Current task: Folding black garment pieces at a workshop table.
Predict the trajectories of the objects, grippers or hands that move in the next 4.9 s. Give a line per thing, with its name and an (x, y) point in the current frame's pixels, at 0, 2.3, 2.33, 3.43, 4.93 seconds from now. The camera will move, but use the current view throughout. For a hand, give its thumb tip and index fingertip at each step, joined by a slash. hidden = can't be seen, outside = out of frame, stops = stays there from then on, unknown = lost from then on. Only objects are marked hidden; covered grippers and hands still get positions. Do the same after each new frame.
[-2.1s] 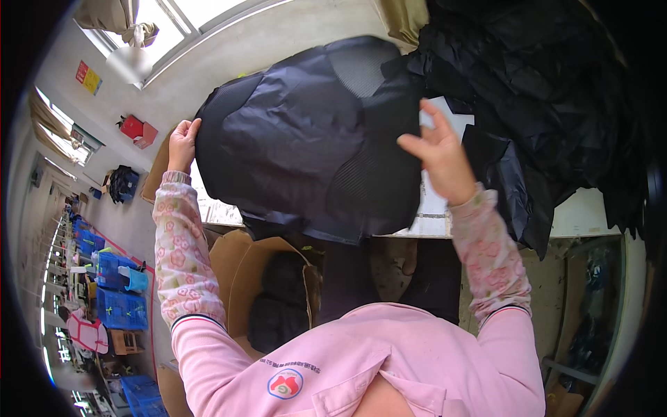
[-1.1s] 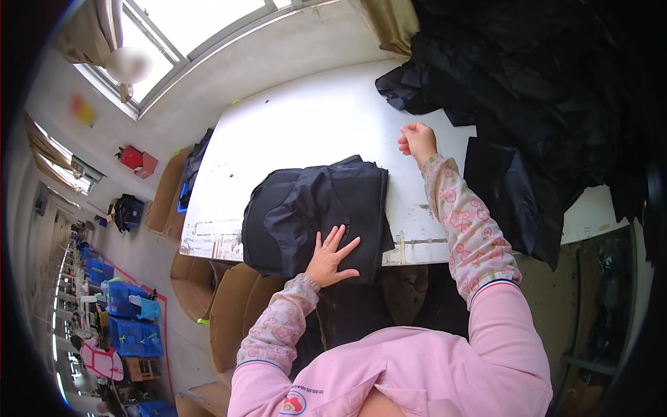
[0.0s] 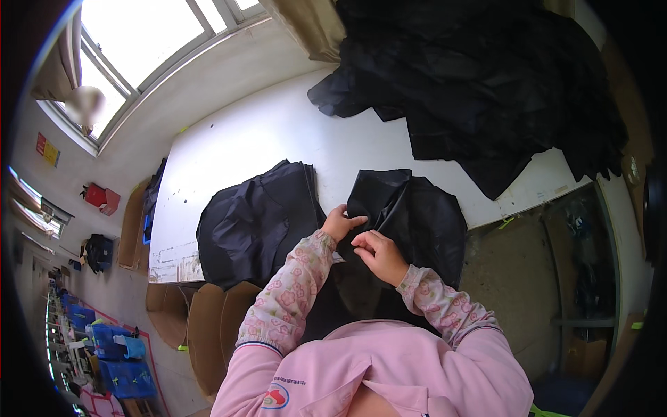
black garment piece with mesh panels: (412, 217) (354, 227) (352, 227) (363, 167) (261, 228)
left hand: (365, 218)/(350, 207) (326, 197)/(339, 183) (331, 198)/(336, 183) (344, 230)/(371, 224) (242, 225)/(230, 206)
right hand: (360, 248)/(360, 242) (367, 212)/(360, 198) (364, 215)/(357, 202) (418, 95)/(399, 95) (316, 236)/(324, 210)

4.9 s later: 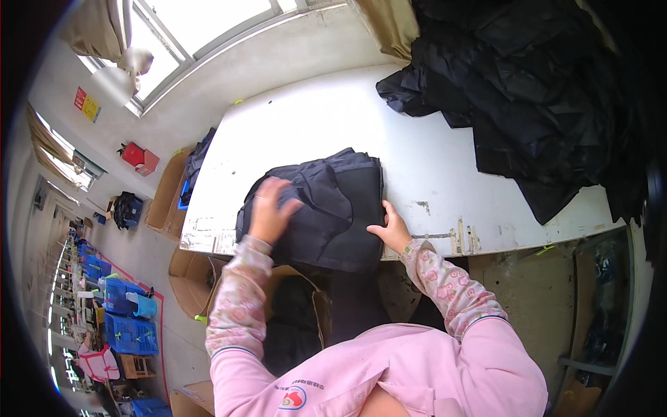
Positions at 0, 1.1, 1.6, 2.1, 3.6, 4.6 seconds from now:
black garment piece with mesh panels: (316, 212) (324, 196) stops
crumpled black fabric pieces: hidden hidden (524, 121) (519, 133) (486, 195) (501, 206)
left hand: (298, 205)/(288, 184) (354, 251)/(351, 222) (353, 243)/(345, 217) (352, 241)/(344, 216) (380, 230)/(378, 211) unknown
right hand: (370, 229)/(382, 204) (402, 122)/(402, 115) (518, 152)/(520, 120) (516, 147)/(512, 133) (490, 236)/(494, 208) (484, 118)/(485, 91)

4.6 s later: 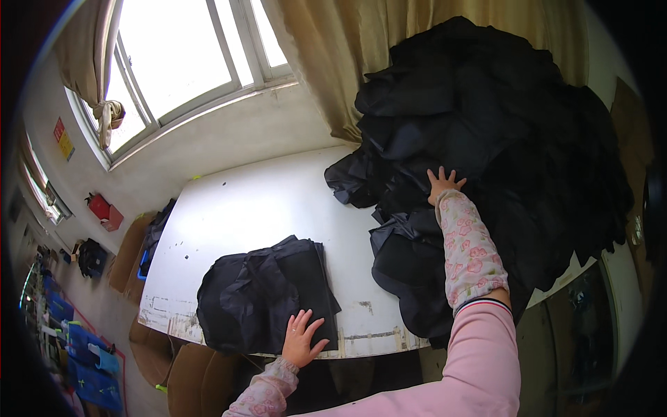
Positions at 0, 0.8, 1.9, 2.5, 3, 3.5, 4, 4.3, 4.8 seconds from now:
black garment piece with mesh panels: hidden (392, 153) (363, 121) (355, 253) (311, 292) (354, 327) (308, 350) (330, 347) (316, 363)
right hand: (431, 201)/(432, 172) (525, 255)/(506, 234) (430, 88)/(415, 82) (399, 230)/(413, 188) (343, 302)/(352, 278) (379, 275)/(363, 263) (359, 339)/(343, 319) (410, 266)/(404, 263) (325, 343)/(325, 329)

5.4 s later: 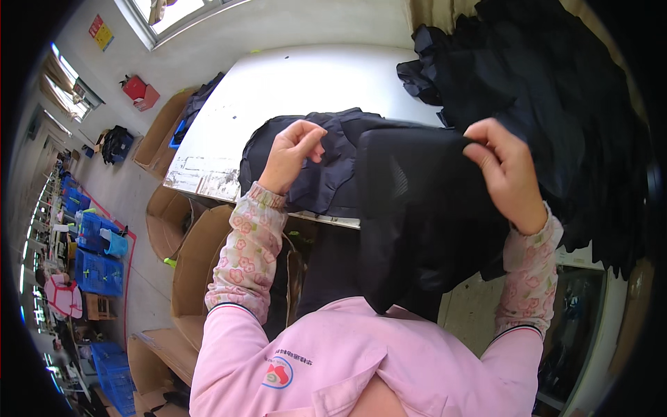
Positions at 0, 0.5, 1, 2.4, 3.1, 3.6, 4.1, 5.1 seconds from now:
black garment piece with mesh panels: (422, 208) (415, 138) (369, 185) (399, 161) (318, 78) (298, 169) (312, 158) (312, 158)
black garment piece with mesh panels: (530, 136) (530, 136) (530, 136) (530, 136) (530, 136) (530, 136) (523, 137) (434, 224)
left hand: (327, 146)/(332, 143) (377, 217)/(392, 200) (275, 194)/(333, 174) (277, 81)/(262, 76) (244, 153)/(260, 138) (241, 182)/(227, 179) (382, 170)/(392, 170) (432, 233)/(420, 130)
right hand: (471, 148)/(471, 141) (512, 61)/(495, 50) (461, 148)/(466, 144) (441, 130)/(429, 112) outside (385, 172)/(394, 160) (462, 141)/(461, 136) (458, 151)/(453, 134)

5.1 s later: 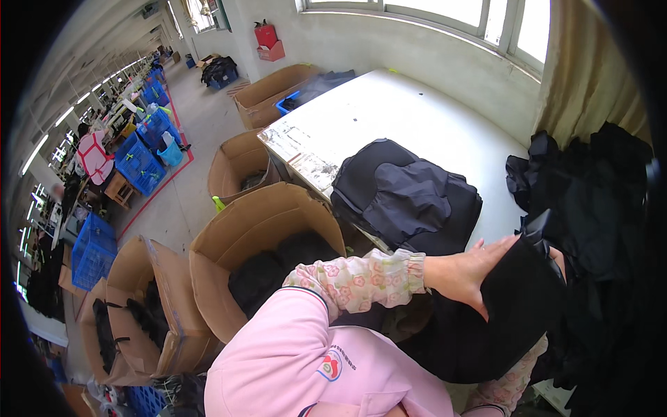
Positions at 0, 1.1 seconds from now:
black garment piece with mesh panels: (505, 308) (534, 304)
left hand: (482, 313)/(517, 231) (470, 258)/(491, 232)
right hand: (533, 261)/(536, 247) (465, 326)/(481, 296)

